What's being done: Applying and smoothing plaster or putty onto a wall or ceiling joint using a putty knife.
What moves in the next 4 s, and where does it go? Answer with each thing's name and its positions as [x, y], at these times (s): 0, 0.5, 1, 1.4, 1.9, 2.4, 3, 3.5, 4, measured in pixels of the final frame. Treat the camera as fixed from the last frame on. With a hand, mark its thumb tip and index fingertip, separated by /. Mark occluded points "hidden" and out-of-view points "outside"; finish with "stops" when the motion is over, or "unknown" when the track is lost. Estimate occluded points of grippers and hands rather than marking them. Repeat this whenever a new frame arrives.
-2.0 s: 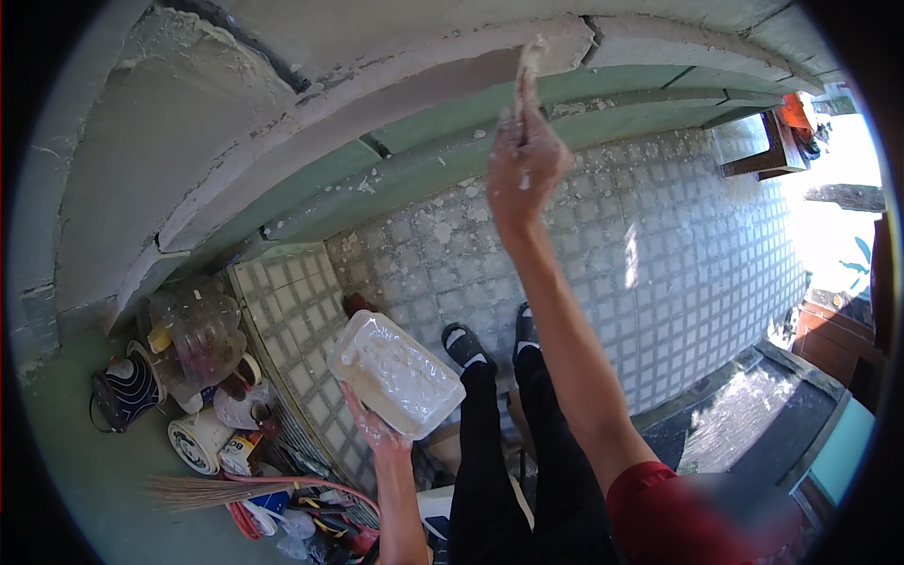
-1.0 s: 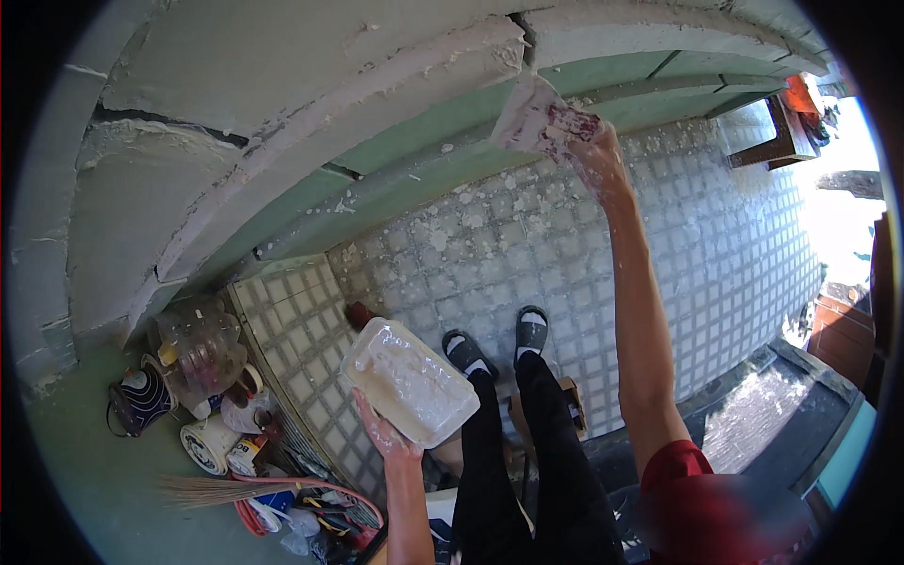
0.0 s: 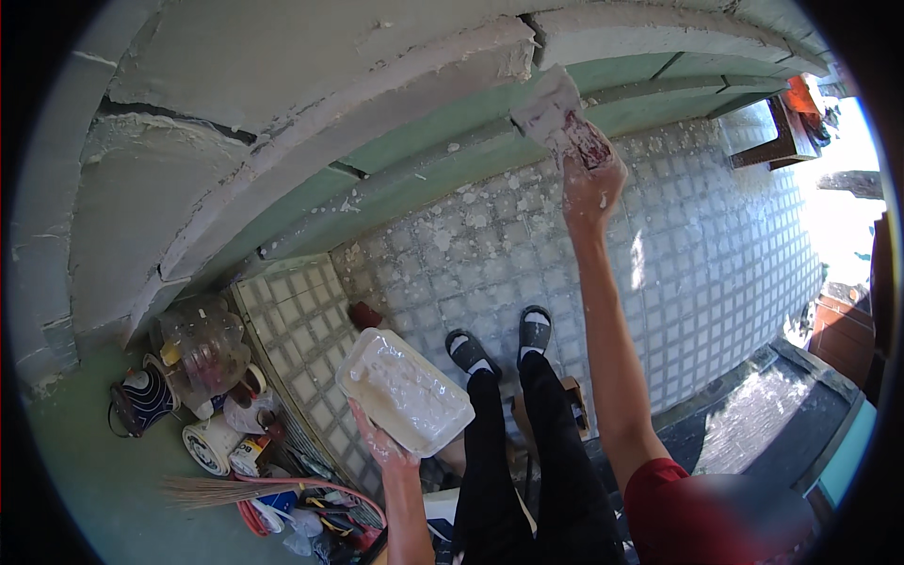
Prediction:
plaster-covered red putty knife: [559, 120] [468, 120] [458, 113] [481, 104] [458, 123] [398, 167] [323, 210] [344, 228] [596, 296]
rectangular plastic tub of plaster: [405, 393] [398, 396] [396, 400] [385, 408] [372, 416] [360, 423] [347, 430] [346, 435] [405, 417]
left hand: [350, 405]/[368, 380] [344, 412]/[360, 379] [371, 425]/[358, 388] [335, 432]/[340, 396] [318, 431]/[338, 403] [307, 438]/[326, 408] [298, 443]/[317, 415] [296, 447]/[316, 418] [334, 430]/[362, 387]
right hand: [561, 152]/[568, 125] [481, 146]/[491, 115] [471, 149]/[471, 109] [483, 146]/[489, 98] [450, 162]/[456, 117] [394, 197]/[393, 154] [335, 228]/[322, 196] [358, 253]/[354, 215] [617, 358]/[605, 282]

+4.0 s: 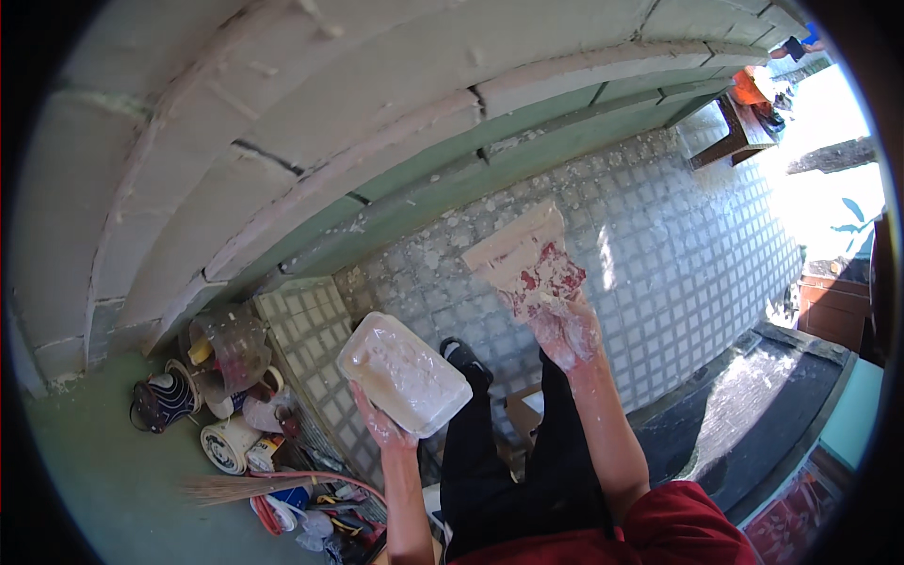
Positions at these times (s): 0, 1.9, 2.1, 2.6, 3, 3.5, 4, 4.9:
plaster-covered red putty knife: [527, 263] [515, 120] [560, 107] [551, 125] [501, 128] [557, 76] [543, 111] [486, 125]
rectangular plastic tub of plaster: [404, 374] [491, 356] [487, 361] [481, 367] [476, 371] [474, 377] stops
left hand: [350, 385]/[371, 354] [445, 365]/[451, 344] [439, 371]/[446, 349] unknown
right hand: [545, 301]/[536, 256] [531, 150]/[531, 110] [555, 128]/[564, 97] [547, 147]/[554, 112] [513, 152]/[506, 120] [567, 113]/[564, 90] [540, 137]/[541, 107] [512, 157]/[504, 123]

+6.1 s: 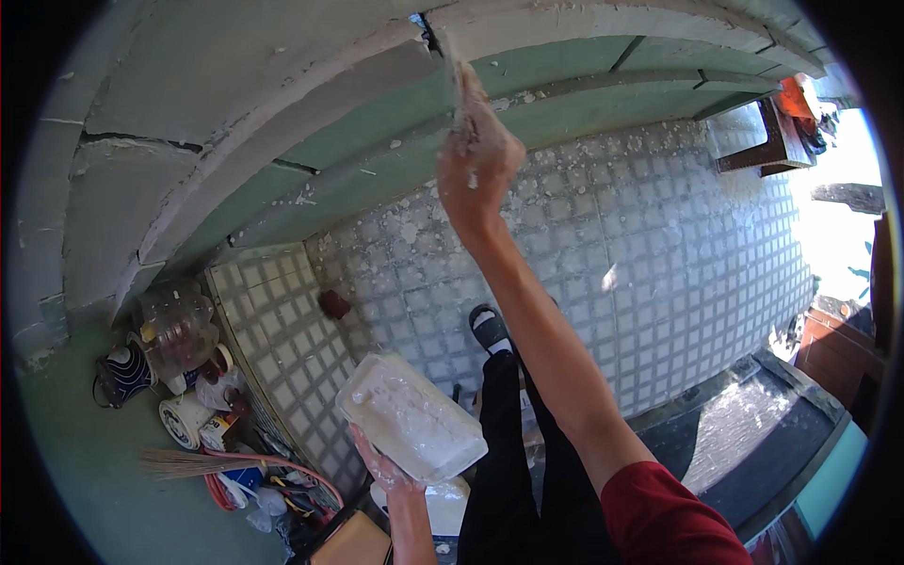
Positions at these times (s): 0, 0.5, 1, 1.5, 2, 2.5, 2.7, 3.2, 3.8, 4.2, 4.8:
plaster-covered red putty knife: [456, 82] [478, 91] [529, 54] [473, 53] [479, 54] [599, 55] [536, 44] [555, 7] [501, 48] [534, 83] [469, 81]
left hand: [350, 427]/[371, 393] [349, 429]/[369, 397] [349, 431]/[367, 396] [353, 426]/[374, 392] [344, 432]/[367, 397] [338, 434]/[360, 398] [344, 427]/[366, 391] [340, 421]/[364, 387] [336, 413]/[357, 383] [330, 417]/[351, 386] [340, 408]/[361, 373]
right hand: [465, 119]/[468, 69] [477, 123]/[484, 68] [513, 103]/[516, 42] [492, 110]/[476, 44] [478, 97]/[461, 59] [600, 94]/[606, 45] [539, 97]/[537, 45] [558, 54]/[560, 32] [487, 103]/[501, 46] [540, 111]/[548, 60] [505, 118]/[500, 71]

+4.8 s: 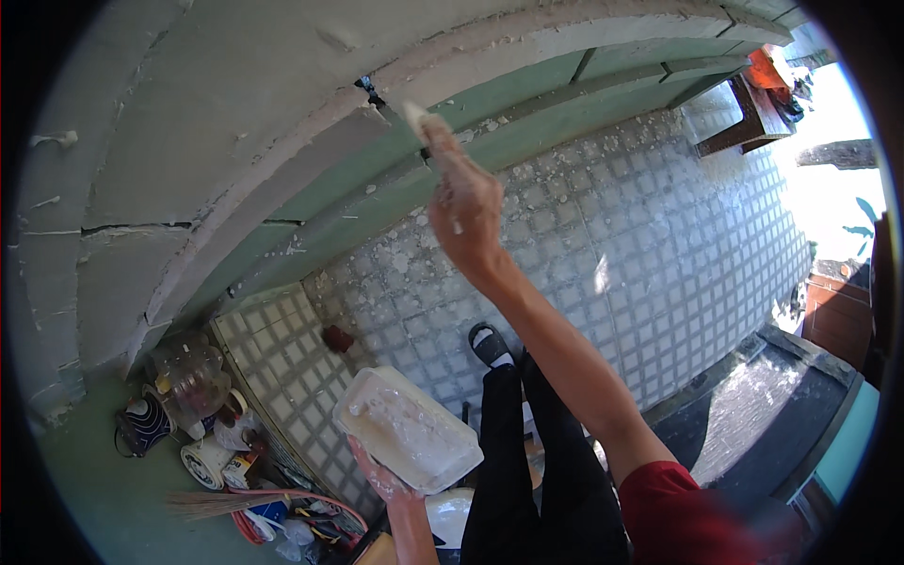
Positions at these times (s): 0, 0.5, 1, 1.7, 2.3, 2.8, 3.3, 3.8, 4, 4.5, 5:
plaster-covered red putty knife: [421, 130] [460, 171] [753, 516] hidden hidden hidden hidden hidden [848, 374] [847, 363] hidden
rectangular plastic tub of plaster: [408, 431] [408, 435] [456, 487] [811, 389] [836, 363] [817, 360] [819, 361] [817, 358] [817, 356] [816, 371] [843, 336]
left hand: [347, 442]/[363, 409] [341, 450]/[360, 414] [306, 505]/[385, 413] [775, 498]/[770, 333] [853, 391]/[821, 294] [820, 387]/[796, 302] [824, 386]/[799, 305] [823, 381]/[796, 295] [819, 379]/[792, 297] [822, 411]/[796, 296] unknown
right hand: [460, 160]/[449, 116] [482, 216]/[463, 170] unknown

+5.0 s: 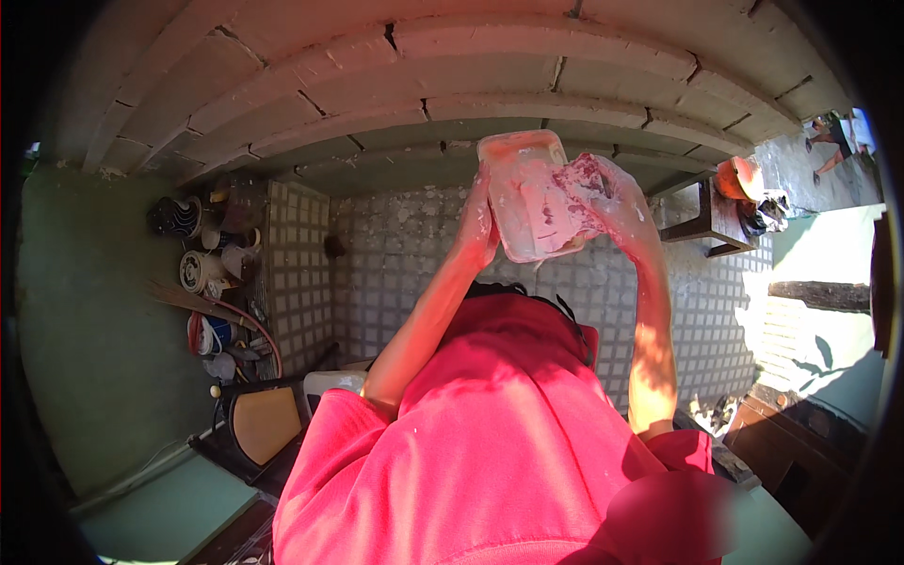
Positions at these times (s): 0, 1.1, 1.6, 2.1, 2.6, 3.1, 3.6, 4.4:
plaster-covered red putty knife: [558, 199] [566, 178] [553, 181] [536, 173] [519, 155] [521, 128] [515, 114] [512, 113]
rectangular plastic tub of plaster: [531, 196] [539, 185] [512, 183] [492, 174] [483, 168] [466, 178] [459, 207] [454, 223]
left hand: [481, 163]/[513, 163] [493, 151]/[522, 155] [475, 166]/[492, 169] [462, 164]/[474, 162] [455, 160]/[464, 157] [437, 172]/[445, 168] [427, 198]/[435, 196] [422, 215]/[431, 212]
right hand: [585, 192]/[581, 166] [587, 172]/[582, 158] [564, 199]/[577, 177] [538, 194]/[540, 175] [524, 168]/[526, 154] [517, 132]/[522, 125] [512, 118]/[512, 114] [504, 131]/[510, 119]

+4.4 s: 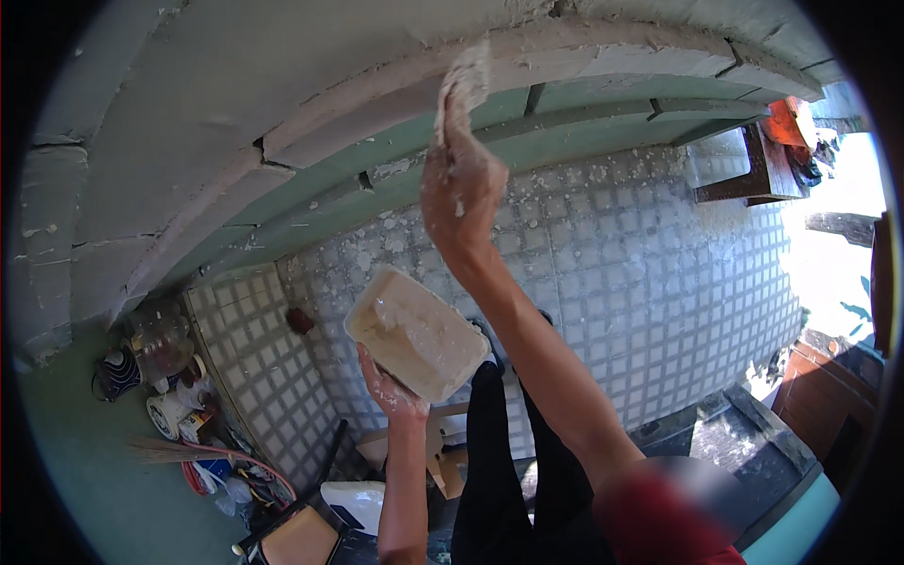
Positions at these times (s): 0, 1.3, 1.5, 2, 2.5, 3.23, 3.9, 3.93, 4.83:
plaster-covered red putty knife: [462, 88] [467, 98] [436, 132] [582, 101] [517, 97] [407, 137] [445, 107] [446, 108] [416, 135]
rectangular plastic tub of plaster: [417, 333] [412, 359] [405, 365] [408, 361] [396, 368] [395, 376] [371, 389] [371, 390] [355, 395]
left hand: [356, 349]/[375, 319] [351, 377]/[369, 347] [349, 381]/[364, 350] [350, 375]/[365, 348] [340, 380]/[355, 352] [338, 387]/[353, 359] [323, 401]/[339, 375] [321, 401]/[339, 374] [307, 416]/[315, 381]
right hand: [455, 137]/[461, 104] [460, 147]/[464, 103] [457, 169]/[455, 128] [579, 140]/[587, 121] [506, 128]/[526, 88] [412, 173]/[412, 130] [439, 139]/[437, 107] [439, 142]/[438, 112] [439, 178]/[432, 129]

